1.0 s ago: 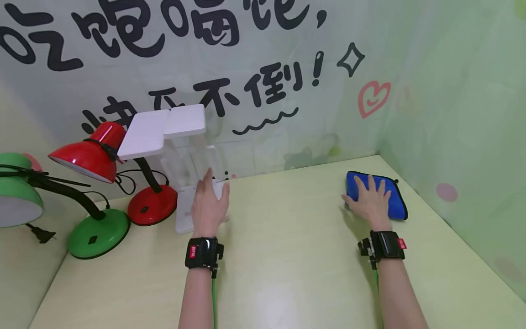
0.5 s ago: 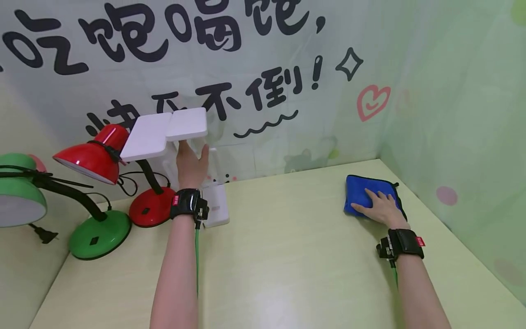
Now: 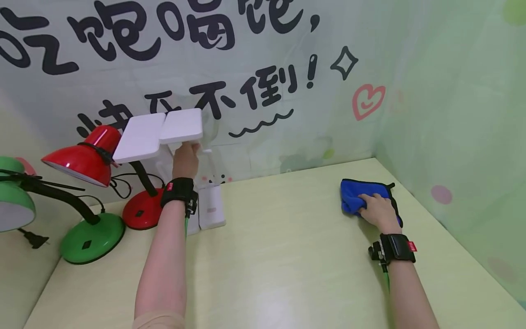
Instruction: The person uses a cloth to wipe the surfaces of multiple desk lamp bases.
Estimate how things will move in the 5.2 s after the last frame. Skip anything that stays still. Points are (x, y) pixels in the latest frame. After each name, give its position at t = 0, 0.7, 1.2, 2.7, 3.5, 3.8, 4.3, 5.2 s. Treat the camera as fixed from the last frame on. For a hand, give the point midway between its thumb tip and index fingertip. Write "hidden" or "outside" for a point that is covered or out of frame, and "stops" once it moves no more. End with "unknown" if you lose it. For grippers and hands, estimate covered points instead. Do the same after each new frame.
white folding desk lamp: (182, 129) (229, 138) (266, 147) stops
blue cloth with black trim: (367, 198) (348, 200) (296, 208) (278, 227) (281, 227) (277, 225) (271, 224) (268, 225)
left hand: (197, 146) (230, 156) (248, 159) stops
right hand: (352, 200) (341, 202) (296, 212) (259, 233) (262, 234) (255, 234) (243, 228) (244, 234)

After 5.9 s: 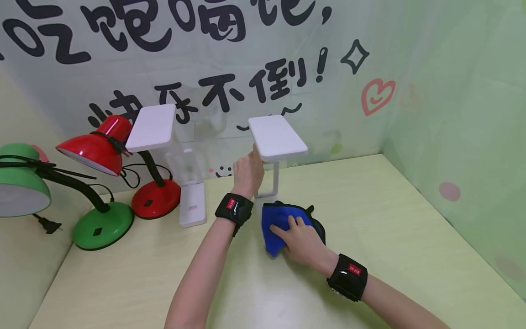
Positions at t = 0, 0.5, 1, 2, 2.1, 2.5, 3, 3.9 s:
blue cloth with black trim: (288, 226) (288, 213) (289, 219) (282, 220) (280, 216) (278, 219) (275, 213) (279, 232)
left hand: (255, 153) (255, 153) (255, 153) (256, 152) (256, 152) (256, 153) (256, 152) (255, 168)
right hand: (271, 233) (271, 216) (271, 225) (258, 227) (255, 221) (254, 227) (247, 218) (273, 160)

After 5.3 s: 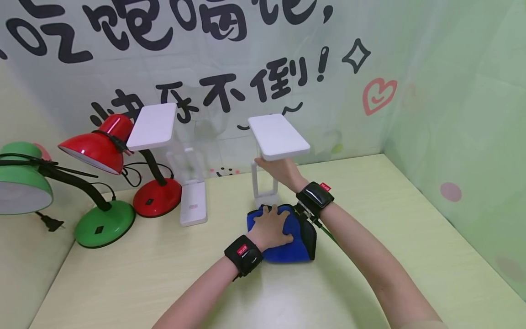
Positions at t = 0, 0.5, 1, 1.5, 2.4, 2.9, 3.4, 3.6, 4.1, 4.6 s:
white folding desk lamp: (279, 140) (279, 141) (278, 140) (279, 140) (278, 139) (280, 138) (281, 138) (281, 138) (314, 124) (371, 112)
blue cloth with black trim: (283, 235) (283, 233) (284, 223) (285, 235) (276, 232) (283, 236) (270, 244) stops
left hand: (286, 221) (288, 220) (291, 212) (288, 223) (271, 217) (285, 223) (270, 231) stops
right hand: (256, 151) (256, 150) (256, 152) (256, 151) (256, 151) (256, 150) (256, 150) (257, 149) (290, 137) (342, 132)

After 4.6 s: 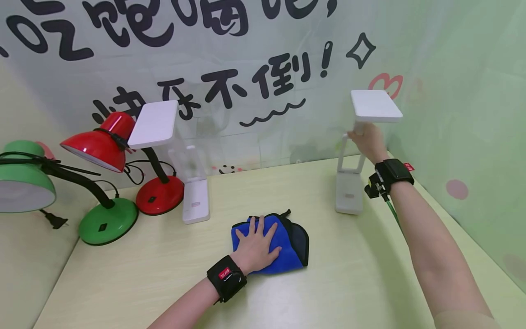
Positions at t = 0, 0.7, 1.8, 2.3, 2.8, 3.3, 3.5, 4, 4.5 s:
white folding desk lamp: (376, 109) (389, 109) stops
white folding desk lamp: (155, 127) (155, 127) (155, 127) (158, 129) (193, 135) (252, 145) (265, 149) stops
blue cloth with black trim: (273, 244) (273, 244) (264, 245) (266, 245) (271, 226) (268, 223) (267, 230) (263, 221) (268, 232)
left hand: (275, 233) (263, 213) (182, 144) (184, 148) (212, 155) (247, 163) (253, 168) stops
right hand: (346, 129) (354, 131) (258, 241) (267, 240) (274, 220) (270, 217) (267, 223) (262, 217) (265, 228)

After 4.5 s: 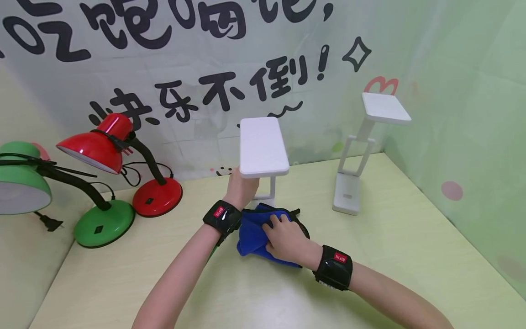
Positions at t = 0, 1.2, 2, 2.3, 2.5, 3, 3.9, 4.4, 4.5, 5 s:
blue cloth with black trim: (265, 234) (268, 221) (262, 224) (261, 235) (258, 230) (255, 239) (277, 239) (278, 227) stops
left hand: (253, 169) (254, 168) (253, 170) (252, 170) (254, 166) (251, 167) (250, 168) (257, 169) (256, 172) (283, 223)
right hand: (262, 230) (268, 216) (254, 219) (252, 232) (249, 224) (245, 235) (269, 231) (268, 203) (270, 191) (257, 163)

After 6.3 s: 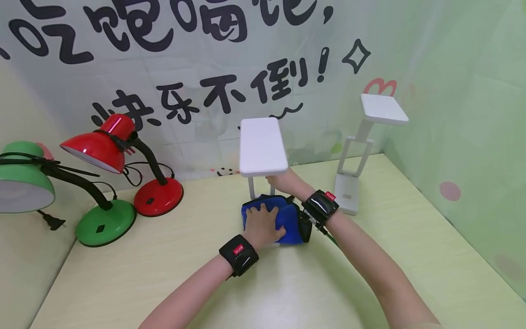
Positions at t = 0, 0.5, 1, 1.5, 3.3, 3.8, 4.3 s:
blue cloth with black trim: (279, 219) (280, 230) (272, 219) (270, 228) (275, 234) (274, 218) (275, 232)
left hand: (277, 217) (275, 227) (261, 215) (262, 223) (272, 233) (271, 215) (270, 231)

